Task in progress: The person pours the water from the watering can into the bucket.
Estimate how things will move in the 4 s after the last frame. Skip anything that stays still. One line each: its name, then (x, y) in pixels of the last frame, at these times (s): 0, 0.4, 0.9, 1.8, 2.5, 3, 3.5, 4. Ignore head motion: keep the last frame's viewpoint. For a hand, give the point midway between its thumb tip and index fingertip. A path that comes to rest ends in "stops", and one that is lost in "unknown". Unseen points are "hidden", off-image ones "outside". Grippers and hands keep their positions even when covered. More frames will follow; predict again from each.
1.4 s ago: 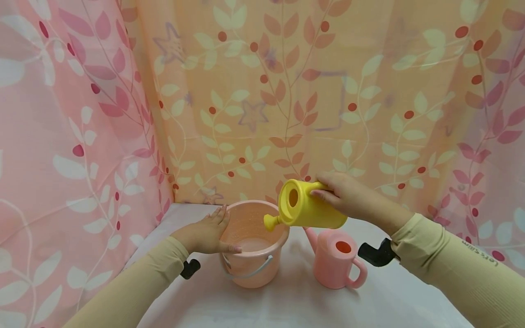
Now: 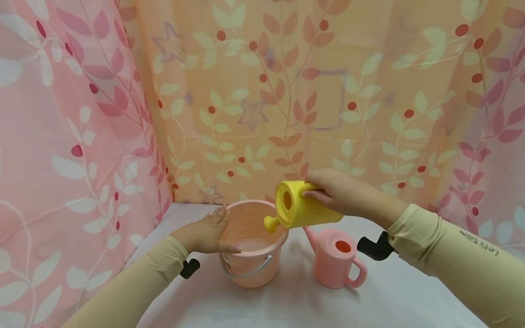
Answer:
yellow watering can: (308, 204) (305, 203) (301, 202) (301, 202) stops

